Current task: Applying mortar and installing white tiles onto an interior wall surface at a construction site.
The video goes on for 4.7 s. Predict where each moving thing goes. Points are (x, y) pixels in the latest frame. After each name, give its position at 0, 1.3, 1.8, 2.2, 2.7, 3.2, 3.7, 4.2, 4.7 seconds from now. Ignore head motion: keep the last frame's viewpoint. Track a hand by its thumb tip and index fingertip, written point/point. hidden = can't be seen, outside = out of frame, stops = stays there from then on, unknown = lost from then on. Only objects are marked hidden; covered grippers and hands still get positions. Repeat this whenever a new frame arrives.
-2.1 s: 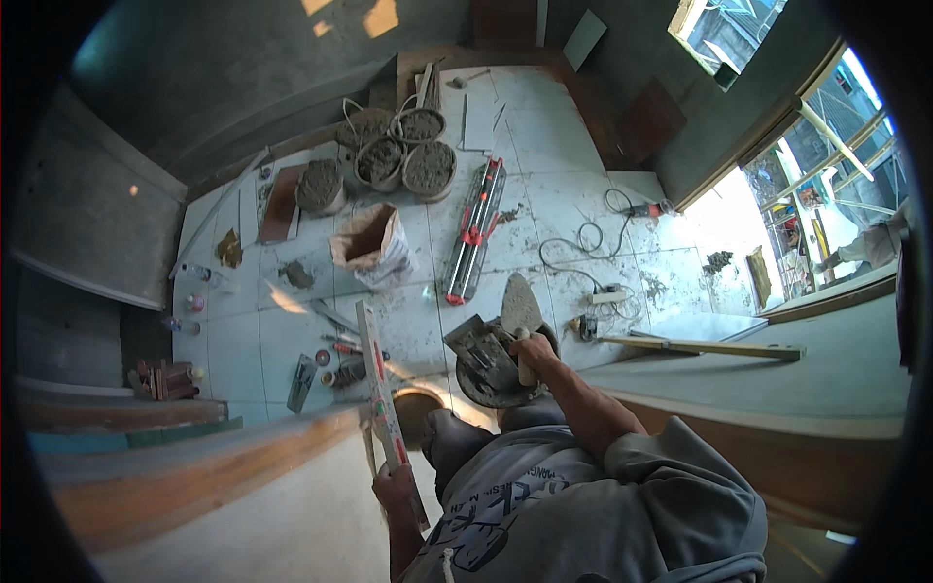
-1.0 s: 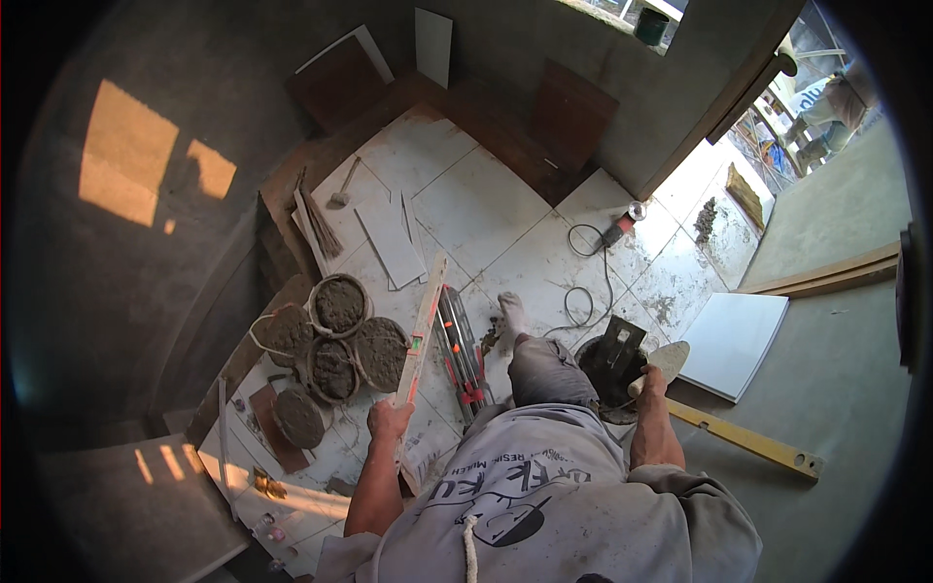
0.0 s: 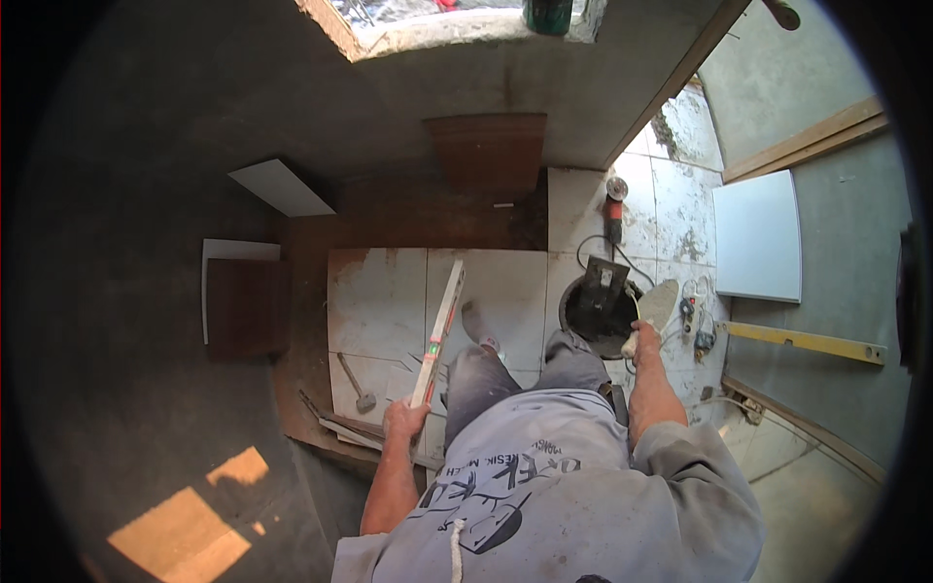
white spirit level: (434, 347) (446, 275) (426, 293) (397, 279) (308, 276) (348, 267) (522, 269) (529, 262) (357, 246)
pointed mortar trowel: (653, 313) (611, 319) (625, 310) (612, 280) (418, 255) (413, 255) (567, 274) (570, 261) (556, 281)
left hand: (428, 403)/(417, 395) (432, 312)/(424, 316) (420, 320)/(413, 326) (395, 290)/(397, 298) (307, 286)/(304, 295) (344, 283)/(340, 281) (488, 310)/(487, 289) (493, 310)/(494, 286) (341, 286)/(339, 269)
right hand: (635, 322)/(637, 325) (595, 334)/(593, 336) (607, 335)/(613, 336) (600, 317)/(607, 317) (423, 295)/(436, 292) (389, 284)/(399, 289) (522, 275)/(534, 303) (535, 271)/(542, 287) (525, 303)/(535, 312)

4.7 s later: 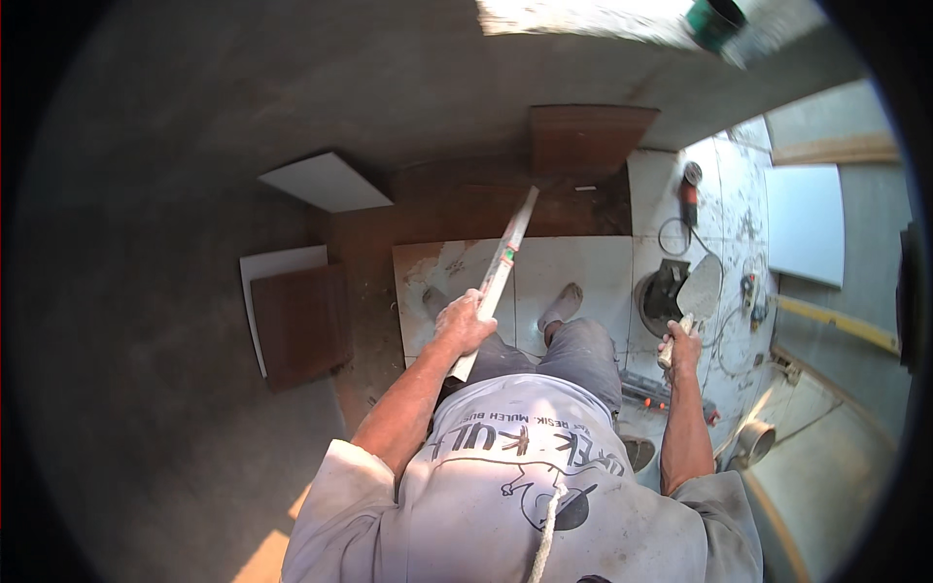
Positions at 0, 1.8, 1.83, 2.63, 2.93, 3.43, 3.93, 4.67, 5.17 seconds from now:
white spirit level: (499, 274) (335, 377) (333, 376) (344, 386) (330, 383) (336, 384) (336, 361) (341, 325) (423, 277)
pointed mortar trowel: (695, 299) (486, 244) (485, 241) (451, 225) (463, 230) (444, 235) (494, 242) (526, 248) (534, 243)
left hand: (490, 324)/(477, 301) (348, 415)/(340, 407) (347, 414)/(338, 406) (357, 417)/(353, 412) (341, 402)/(339, 400) (352, 412)/(341, 394) (345, 391)/(342, 386) (339, 348)/(337, 340) (412, 298)/(407, 289)
right hand: (671, 321)/(675, 326) (491, 281)/(502, 276) (490, 280)/(501, 275) (462, 270)/(472, 261) (479, 274)/(489, 264) (457, 283)/(468, 273) (498, 296)/(511, 286) (516, 301)/(536, 300) (510, 275)/(509, 277)

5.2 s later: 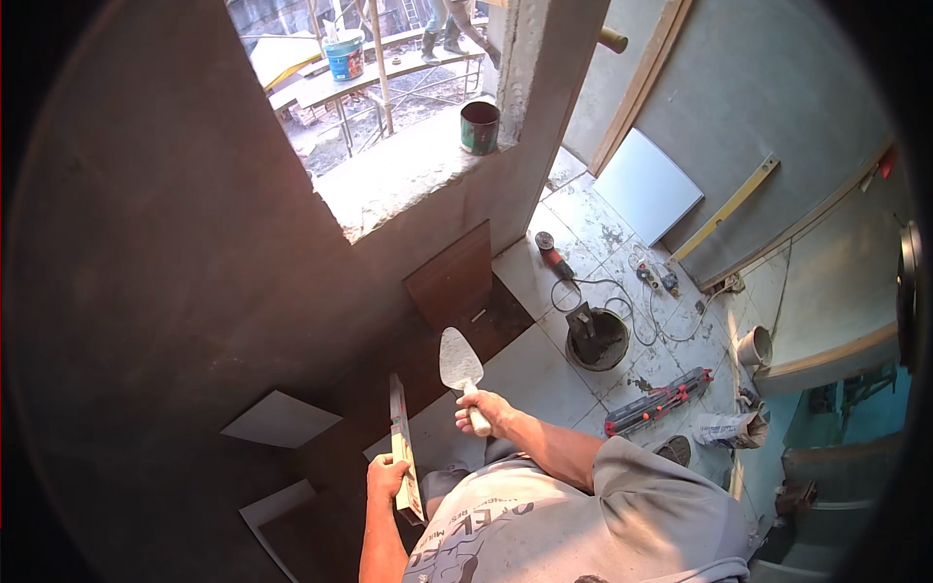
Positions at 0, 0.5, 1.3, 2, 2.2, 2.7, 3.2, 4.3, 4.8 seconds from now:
white spirit level: (402, 445) (524, 353) (592, 420) (615, 413) (613, 401) (585, 406) (581, 404) (581, 404) hidden
pointed mortar trowel: (462, 370) (510, 314) (594, 387) (584, 425) (589, 418) (581, 418) (571, 413) (572, 408) hidden
large brown-backed tile: (453, 280) (453, 280) (453, 280) (453, 280) (453, 280) (453, 280) (460, 276) (476, 288) (490, 297)
left hand: (404, 464)/(396, 462) (493, 400)/(477, 380) (404, 391)/(401, 383) (420, 315)/(413, 309) (437, 308)/(428, 303) (451, 296)/(445, 284) (430, 271)/(420, 255) (454, 284)/(449, 280) (474, 317)/(470, 314)
right hand: (461, 401)/(462, 404) (496, 356)/(490, 354) (582, 412)/(580, 418) (568, 454)/(573, 457) (572, 442)/(578, 447) (558, 440)/(563, 442) (553, 438)/(555, 438) (556, 370)/(566, 367) (498, 296)/(495, 280)

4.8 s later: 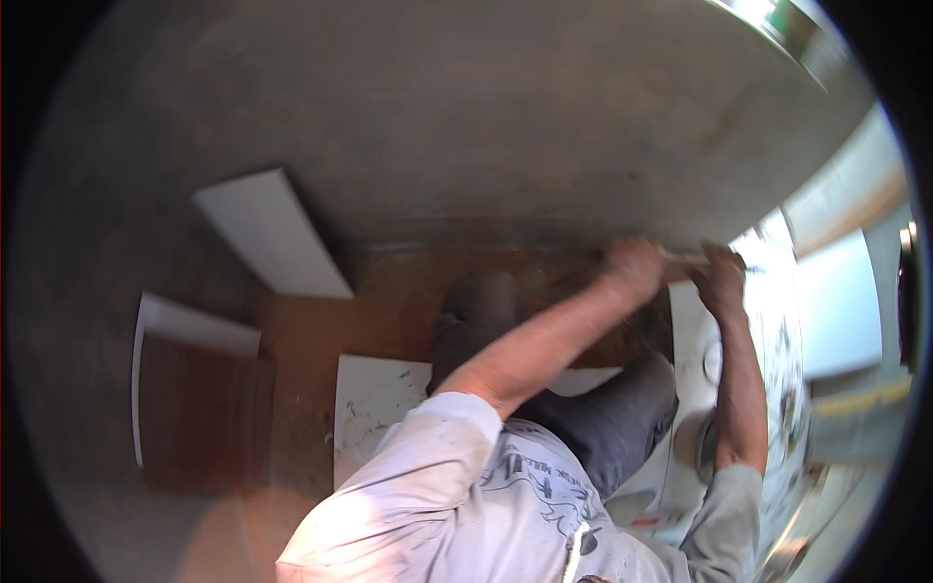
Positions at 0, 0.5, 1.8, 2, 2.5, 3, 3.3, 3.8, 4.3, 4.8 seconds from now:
large brown-backed tile: (678, 268) (646, 261) (230, 277) (233, 272) (239, 262) (254, 234) (254, 234) (254, 234) (254, 234) hidden
left hand: (652, 272)/(646, 264) (612, 247)/(602, 238) (346, 504)/(342, 507) (362, 501)/(357, 504) (382, 481)/(378, 483) (367, 431)/(364, 431) (349, 356)/(345, 353) (444, 250)/(436, 245) (575, 39)/(557, 38) outside
right hand: (697, 271)/(708, 244) (674, 247)/(688, 237) (227, 246)/(233, 227) (224, 242)/(230, 226) (231, 220)/(223, 208) (302, 231)/(288, 213) (473, 249)/(477, 240) (629, 280)/(632, 274) (712, 43)/(710, 45) (692, 3)/(700, 9)

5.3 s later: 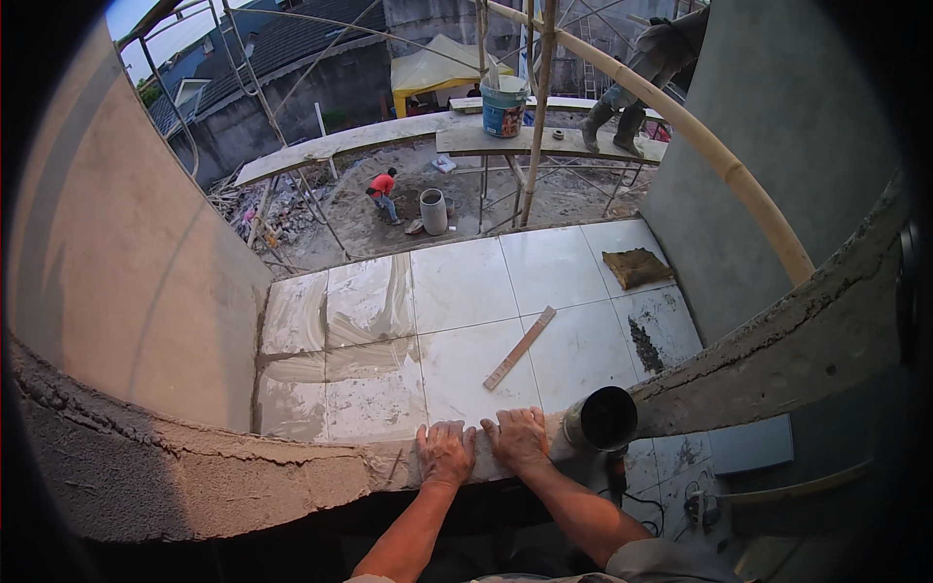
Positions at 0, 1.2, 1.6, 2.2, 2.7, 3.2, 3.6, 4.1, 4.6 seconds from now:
right hand: (488, 424)/(502, 419) (490, 429)/(504, 428) (495, 433)/(506, 430) (494, 433)/(506, 428) (495, 434)/(508, 431) (488, 431)/(502, 430) (485, 423)/(499, 423) (476, 423)/(489, 418) (685, 493)/(669, 495)

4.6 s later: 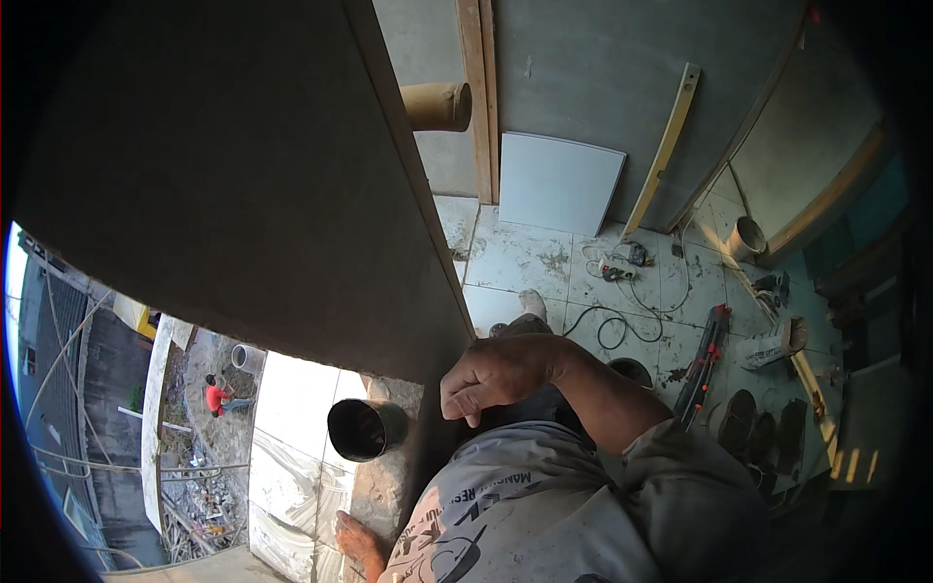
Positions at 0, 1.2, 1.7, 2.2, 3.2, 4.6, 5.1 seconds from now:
left hand: (344, 515)/(348, 520) (505, 305)/(513, 314) (446, 233)/(452, 249) (265, 139)/(259, 158) (172, 179)/(160, 197) (168, 193)/(158, 214) (175, 186)/(162, 198)
right hand: (457, 422)/(462, 425) (484, 171)/(493, 176) (437, 170)/(443, 170) (388, 160)/(395, 159) (360, 164)/(367, 163) (348, 170)/(357, 171) (349, 175)/(355, 174)

